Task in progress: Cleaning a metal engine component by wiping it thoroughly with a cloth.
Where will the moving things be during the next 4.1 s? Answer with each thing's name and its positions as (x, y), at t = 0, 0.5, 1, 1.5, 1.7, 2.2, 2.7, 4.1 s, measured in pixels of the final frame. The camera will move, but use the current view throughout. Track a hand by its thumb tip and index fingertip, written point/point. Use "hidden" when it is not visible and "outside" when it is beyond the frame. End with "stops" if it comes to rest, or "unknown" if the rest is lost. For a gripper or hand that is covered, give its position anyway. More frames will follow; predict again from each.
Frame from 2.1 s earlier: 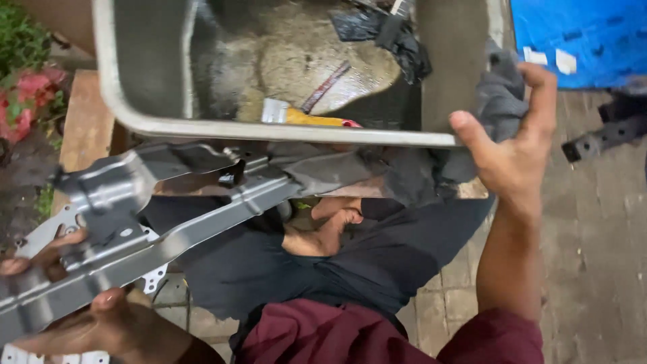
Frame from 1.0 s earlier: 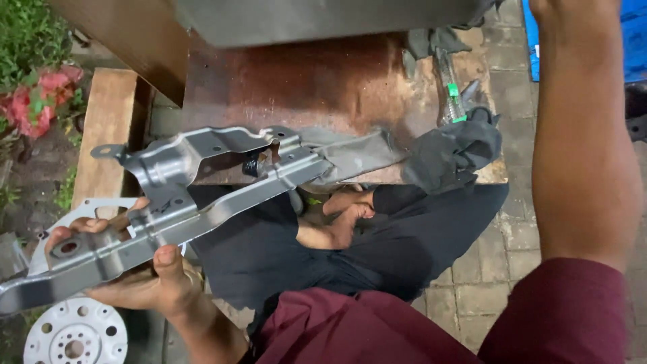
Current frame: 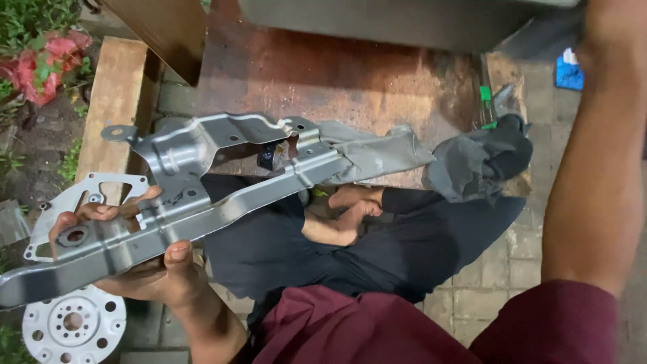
stamped silver metal bracket: (187, 194) (193, 187) (218, 184) (223, 182) (232, 183) (241, 180) (237, 176) (237, 174)
steel wash tub: (404, 22) outside stops
blue-grey cloth: (541, 35) (584, 36) (365, 129) (310, 124) (283, 166) (285, 159) (335, 130) (350, 117)
left hand: (173, 245)/(65, 218) (192, 231)/(82, 220) (228, 227)/(120, 218) (252, 232)/(129, 223) (256, 236)/(138, 229) (256, 235)/(146, 231) (256, 236)/(143, 229) (252, 232)/(144, 220)
right hand: outside outside (365, 120)/(364, 86) (336, 158)/(324, 143) (325, 201)/(304, 190) (333, 185)/(317, 177) (363, 153)/(351, 141) (358, 164)/(338, 154)

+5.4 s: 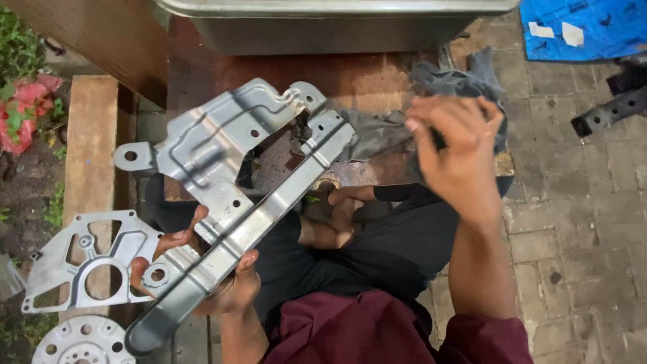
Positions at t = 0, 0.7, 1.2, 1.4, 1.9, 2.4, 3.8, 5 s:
stamped silver metal bracket: (228, 200) (228, 204) (234, 211) (234, 211) (237, 207) (236, 204) (245, 209) (246, 203)
dark charcoal cloth: (445, 147) (495, 128) (364, 116) (328, 145) (353, 121) (312, 146) (338, 176) (344, 168)
left hand: (245, 250)/(138, 261) (250, 261)/(145, 261) (261, 263)/(155, 273) (266, 263)/(155, 275) (264, 259)/(160, 269) (263, 258)/(161, 270) (273, 261)/(170, 272) (273, 258)/(182, 269)
right hand: (410, 128)/(407, 118) (519, 134)/(518, 136) (350, 160)/(341, 153) (330, 186)/(311, 182) (342, 159)/(340, 155) (311, 198)/(310, 196) (331, 166)/(326, 148) (353, 138)/(342, 124)

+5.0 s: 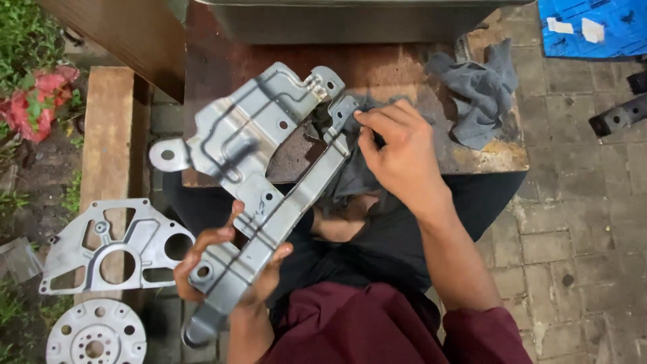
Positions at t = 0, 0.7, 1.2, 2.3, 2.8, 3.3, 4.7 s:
stamped silver metal bracket: (260, 194) (254, 188) (252, 186) (259, 202) (263, 201) (257, 200) (273, 191)
dark charcoal cloth: (356, 162) (320, 171) (320, 170) (345, 148) (288, 241) (312, 188) (335, 169)
left hand: (285, 249)/(198, 256) (283, 246)/(195, 255) (280, 241)/(191, 245) (281, 250)/(202, 263) (286, 258)/(211, 268) (287, 252)/(203, 260) (304, 258)/(227, 243)
right hand: (367, 132)/(357, 118) (314, 194)/(317, 172) (326, 171)/(312, 159) (355, 163)/(347, 143) (311, 253)/(292, 243) (314, 229)/(302, 220) (343, 187)/(327, 173)

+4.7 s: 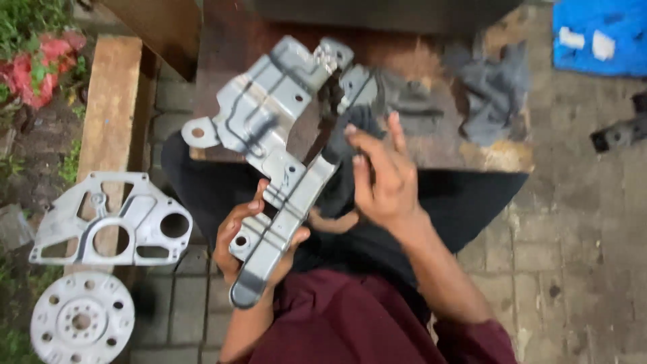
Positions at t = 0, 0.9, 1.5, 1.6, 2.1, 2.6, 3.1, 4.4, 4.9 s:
stamped silver metal bracket: (285, 170) (292, 175) (293, 173) (291, 175) (288, 168) (279, 162) (261, 157) (261, 153) (262, 158)
dark charcoal cloth: (349, 152) (342, 166) (321, 186) (320, 180) (364, 156) (330, 147) (273, 199) (278, 188) (348, 162)
left hand: (309, 238)/(237, 215) (310, 239)/(234, 226) (309, 241)/(248, 232) (312, 247)/(242, 230) (303, 235)/(231, 218) (284, 267)/(219, 188) (233, 298)/(209, 194) (226, 278)/(202, 205) (213, 272)/(200, 198)
right hand: (355, 170)/(341, 154) (328, 202)/(334, 177) (335, 199)/(317, 195) (340, 191)/(322, 186) (399, 138)/(385, 125) (340, 144)/(326, 134) (272, 231)/(257, 218) (257, 244)/(247, 222) (392, 127)/(378, 119)

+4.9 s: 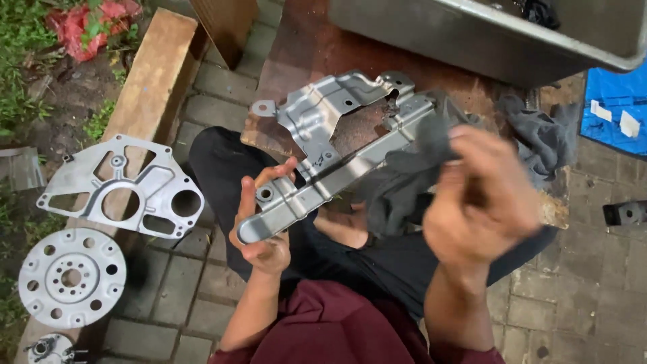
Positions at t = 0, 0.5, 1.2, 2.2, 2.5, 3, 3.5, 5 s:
stamped silver metal bracket: (319, 154) (305, 161) (323, 142) (323, 156) (338, 162) (332, 149) (330, 144) (316, 151)
dark charcoal cloth: (406, 177) (340, 162) (289, 182) (301, 203) (292, 200) (294, 193) (294, 193) (331, 165)
left hand: (248, 257)/(250, 179) (256, 261)/(245, 167) (255, 253)/(263, 159) (246, 256)/(262, 167) (268, 262)/(281, 176) (249, 256)/(269, 173) (252, 260)/(271, 173) (263, 264)/(274, 179)
right hand: (458, 152)/(453, 141) (341, 198)/(343, 156) (298, 223)/(286, 201) (346, 202)/(314, 192) (298, 238)/(285, 219) (318, 204)/(304, 191) (328, 205)/(309, 193) (330, 203)/(318, 190)

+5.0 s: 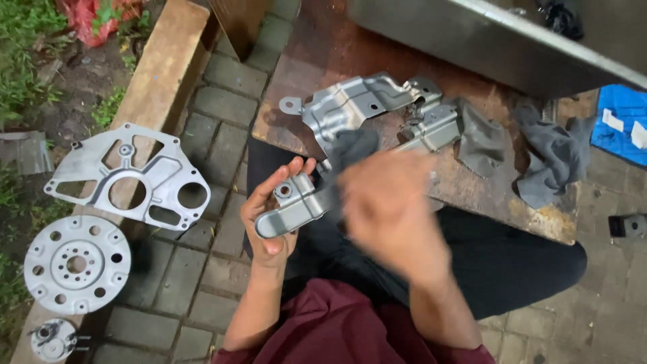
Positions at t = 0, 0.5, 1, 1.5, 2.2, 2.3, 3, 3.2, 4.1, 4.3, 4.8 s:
stamped silver metal bracket: (332, 147) (341, 158) (326, 160) (344, 128) (336, 161) (338, 162) (339, 180) (341, 179) (329, 167) (332, 165) (325, 172)
dark charcoal cloth: (347, 162) (369, 150) (348, 157) (333, 173) (383, 150) (380, 140) (349, 98) (340, 96) (323, 90) (334, 91) (327, 78)
left hand: (276, 257)/(287, 174) (270, 256)/(285, 165) (277, 265)/(290, 174) (273, 258)/(285, 175) (265, 264)/(284, 178) (266, 266)/(285, 179) (292, 271)/(303, 190) (296, 271)/(303, 187) (254, 248)/(279, 177) (255, 242)/(282, 178) (265, 245)/(270, 185)
right hand: (344, 199)/(333, 186) (368, 172)/(357, 170) (367, 155)/(353, 151) (338, 189)/(338, 186) (407, 130)/(410, 131) (398, 140)/(406, 130) (349, 148)/(330, 125) (349, 141)/(323, 127) (334, 141)/(320, 105) (349, 151)/(330, 122) (322, 148)/(322, 102)

